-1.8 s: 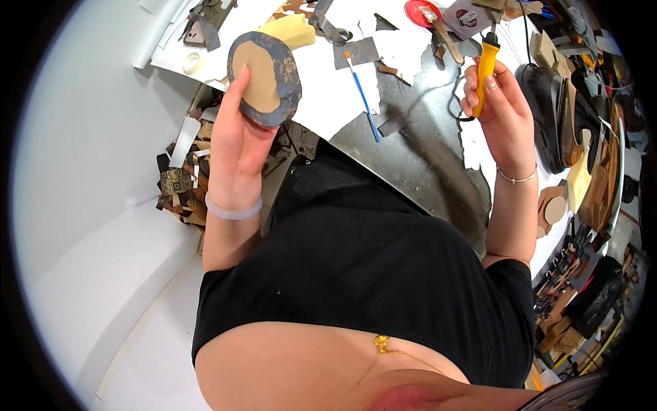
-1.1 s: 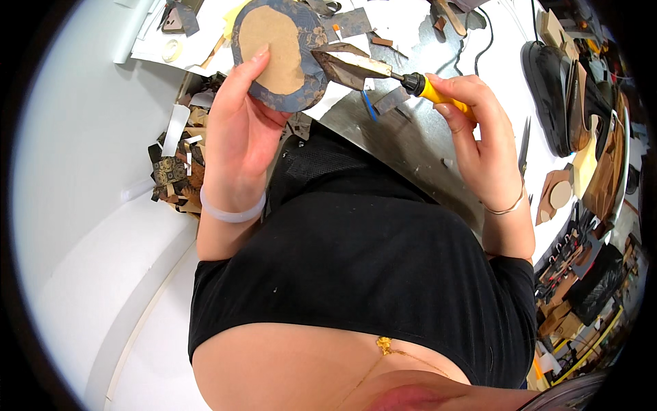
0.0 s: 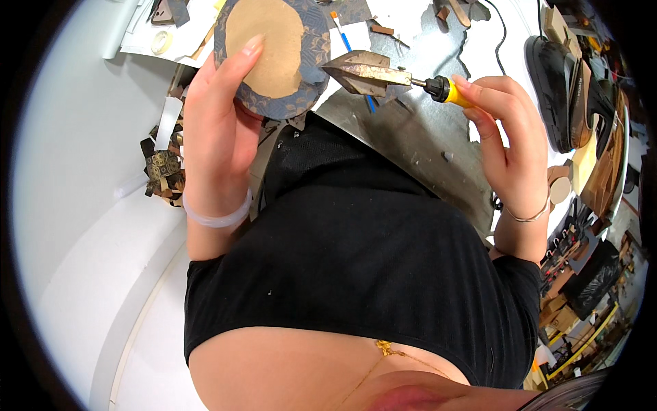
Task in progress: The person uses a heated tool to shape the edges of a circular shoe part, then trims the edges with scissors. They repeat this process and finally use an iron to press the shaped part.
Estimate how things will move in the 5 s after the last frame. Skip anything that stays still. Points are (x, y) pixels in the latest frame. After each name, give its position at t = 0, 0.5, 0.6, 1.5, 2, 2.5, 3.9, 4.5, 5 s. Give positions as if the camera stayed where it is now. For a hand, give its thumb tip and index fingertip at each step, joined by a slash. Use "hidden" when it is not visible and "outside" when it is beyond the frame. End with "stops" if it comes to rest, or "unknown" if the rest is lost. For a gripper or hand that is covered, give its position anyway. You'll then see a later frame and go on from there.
round cardboard shoe part with blue patterned fabric edge: (272, 53) (285, 58) (289, 60) (297, 65) (289, 51) (297, 52) (286, 42) (291, 42) (281, 49)
small heated iron with yellow handle: (411, 81) (412, 87) (412, 85) (421, 49) (418, 79) (418, 80) (401, 40) (377, 74) (411, 67)
left hand: (245, 46)/(262, 25) (261, 43)/(278, 35) (267, 43)/(282, 36) (275, 50)/(290, 40) (260, 39)/(280, 30) (264, 45)/(284, 35) (272, 42)/(269, 16) (258, 43)/(265, 17) (242, 45)/(255, 27)
right hand: (474, 109)/(462, 85) (481, 112)/(468, 89) (480, 112)/(467, 89) (494, 89)/(475, 64) (490, 108)/(476, 88) (487, 112)/(476, 89) (466, 87)/(453, 64) (456, 106)/(437, 80) (482, 101)/(469, 78)

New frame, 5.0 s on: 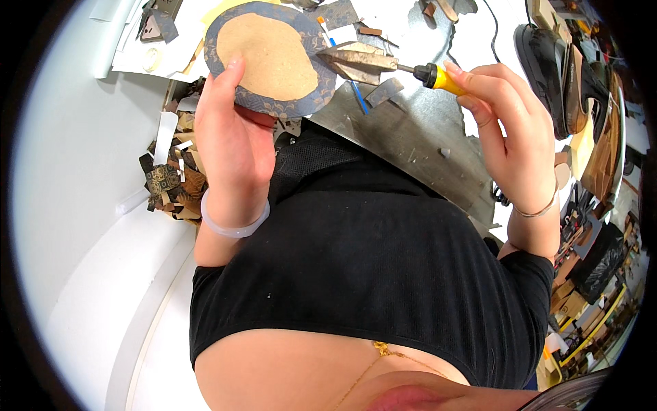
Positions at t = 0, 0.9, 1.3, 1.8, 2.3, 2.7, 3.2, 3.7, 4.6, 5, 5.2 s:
round cardboard shoe part with blue patterned fabric edge: (270, 60) (296, 63) (292, 59) (276, 100) (274, 100) (280, 119) (291, 118) (298, 124) (291, 104) stops
small heated iron with yellow handle: (400, 68) (373, 29) (483, 21) (485, 44) (448, 49) (411, 76) (411, 97) (398, 104) (407, 90) (408, 90) (406, 95)
left hand: (231, 59)/(243, 39) (262, 65)/(260, 42) (275, 88)/(282, 65) (255, 124)/(222, 87) (266, 116)/(272, 106) (255, 127)/(278, 106) (260, 118)/(291, 105) (278, 127)/(281, 92) (259, 111)/(282, 100) stops
right hand: (473, 97)/(458, 75) (443, 74)/(430, 49) (514, 81)/(515, 55) (505, 91)/(504, 66) (477, 92)/(473, 69) (467, 113)/(458, 92) (472, 128)/(460, 105) (470, 130)/(449, 110) (469, 124)/(457, 102) (471, 125)/(457, 101) (469, 130)/(456, 104)

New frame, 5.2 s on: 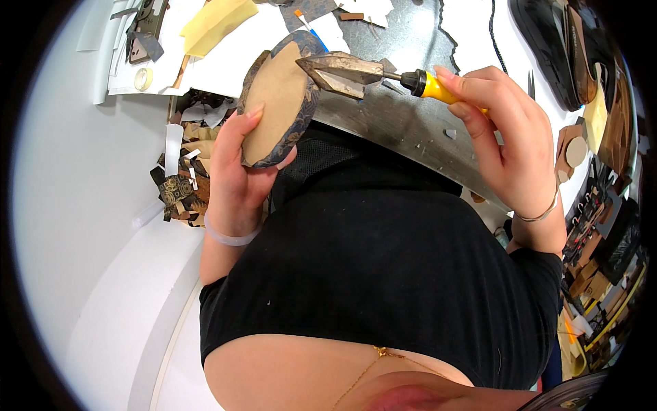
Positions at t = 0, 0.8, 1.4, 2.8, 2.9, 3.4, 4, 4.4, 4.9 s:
round cardboard shoe part with blue patterned fabric edge: (279, 100) (281, 93) (283, 83) (288, 71) (288, 69) (282, 65) (288, 62) (289, 72) (298, 74)
small heated iron with yellow handle: (390, 75) (375, 50) (382, 71) (368, 65) (364, 60) (401, 66) (385, 70) (410, 45) (412, 83)
left hand: (247, 110)/(272, 98) (261, 100)/(269, 79) (262, 90)/(273, 72) (280, 82)/(277, 60) (281, 82)/(276, 60) (266, 77)/(279, 60) (289, 78)/(271, 52) (282, 83)/(283, 61) (290, 82)/(294, 60)
right hand: (467, 105)/(445, 77) (445, 77)/(426, 53) (456, 99)/(435, 74) (439, 96)/(421, 77) (436, 85)/(418, 65) (462, 101)/(458, 78) (455, 106)/(437, 82) (469, 89)/(459, 65) (476, 117)/(463, 94)

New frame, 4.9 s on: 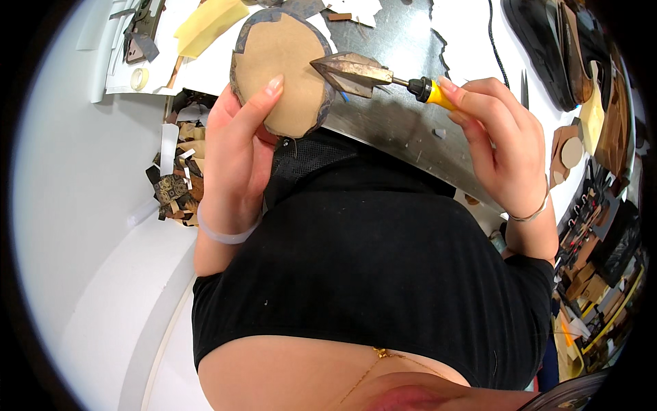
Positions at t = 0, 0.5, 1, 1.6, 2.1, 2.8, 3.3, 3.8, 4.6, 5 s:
round cardboard shoe part with blue patterned fabric edge: (282, 73) (282, 68) (272, 63) (275, 69) (272, 67) (278, 72) (277, 65) (259, 64) (251, 75) (248, 89)
small heated iron with yellow handle: (394, 80) (377, 51) (384, 75) (383, 41) (378, 80) (357, 58) (370, 81) (356, 83) (464, 6) hidden
left hand: (273, 81)/(280, 60) (270, 76)/(273, 55) (262, 73)/(265, 50) (264, 74)/(271, 54) (252, 75)/(268, 54) (258, 78)/(268, 53) (253, 66)/(267, 53) (252, 69)/(249, 52) (233, 69)/(244, 58) (233, 90)/(229, 68)
right hand: (461, 114)/(446, 89) (452, 91)/(432, 66) (457, 109)/(436, 84) (456, 83)/(438, 57) (455, 111)/(436, 88) (437, 90)/(416, 64) (446, 111)/(426, 85) (431, 114)/(406, 90) (507, 47)/(514, 24) unknown

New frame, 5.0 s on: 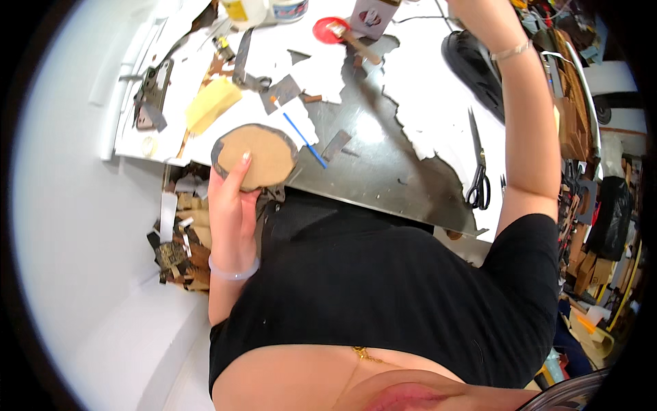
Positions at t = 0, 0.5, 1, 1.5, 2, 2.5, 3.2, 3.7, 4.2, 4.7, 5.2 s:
round cardboard shoe part with blue patterned fabric edge: (255, 157) (276, 159) (305, 163) (359, 150) (368, 157) (358, 149) (368, 154) (349, 147) (361, 154) (357, 154) (345, 153)
large black scissors: (479, 162) (479, 162) (479, 162) (486, 178) (494, 180) (409, 223) (399, 221) (397, 224) (390, 222) stops
left hand: (244, 157)/(239, 138) (260, 167)/(257, 148) (300, 164)/(297, 141) (358, 145)/(353, 127) (370, 168)/(358, 149) (353, 164)/(336, 146) (360, 167)/(357, 154) (347, 163)/(324, 150) (358, 168)/(338, 165) (358, 167)/(331, 160) (347, 164)/(316, 162)
right hand: outside outside (511, 123)/(517, 123) (485, 199)/(494, 195) (488, 208)/(483, 197) (424, 289)/(427, 250) (414, 287)/(421, 251) (415, 290)/(420, 253) (417, 295)/(418, 253) (409, 286)/(416, 255) (421, 295)/(418, 256)

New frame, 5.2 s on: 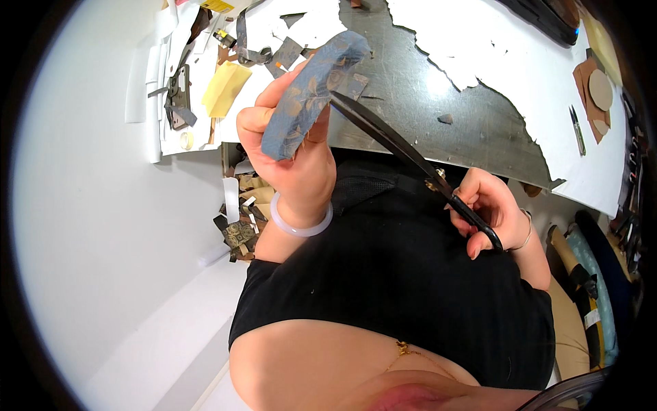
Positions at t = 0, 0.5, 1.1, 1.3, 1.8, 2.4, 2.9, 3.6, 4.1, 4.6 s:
round cardboard shoe part with blue patterned fabric edge: (312, 94) (307, 96) (295, 90) (301, 94) (306, 96) (308, 72) (315, 82) (309, 87) (309, 85) (315, 77)
large black scissors: (425, 169) (420, 170) (420, 166) (421, 168) (420, 167) (435, 149) (428, 163) stops
left hand: (323, 106)/(279, 113) (310, 107)/(269, 115) (302, 108)/(257, 88) (302, 110)/(266, 88) (312, 114)/(275, 104) (288, 82)/(288, 61) (311, 102)/(275, 90) (312, 105)/(279, 116) (311, 106)/(281, 115) (314, 99)/(281, 99)
right hand: (468, 262)/(465, 208) (463, 258)/(461, 209) (464, 254)/(461, 206) (468, 260)/(462, 207) (460, 254)/(463, 209) (469, 242)/(463, 195) (465, 248)/(458, 200) (455, 246)/(459, 200) (450, 237)/(458, 200) (464, 250)/(462, 199)

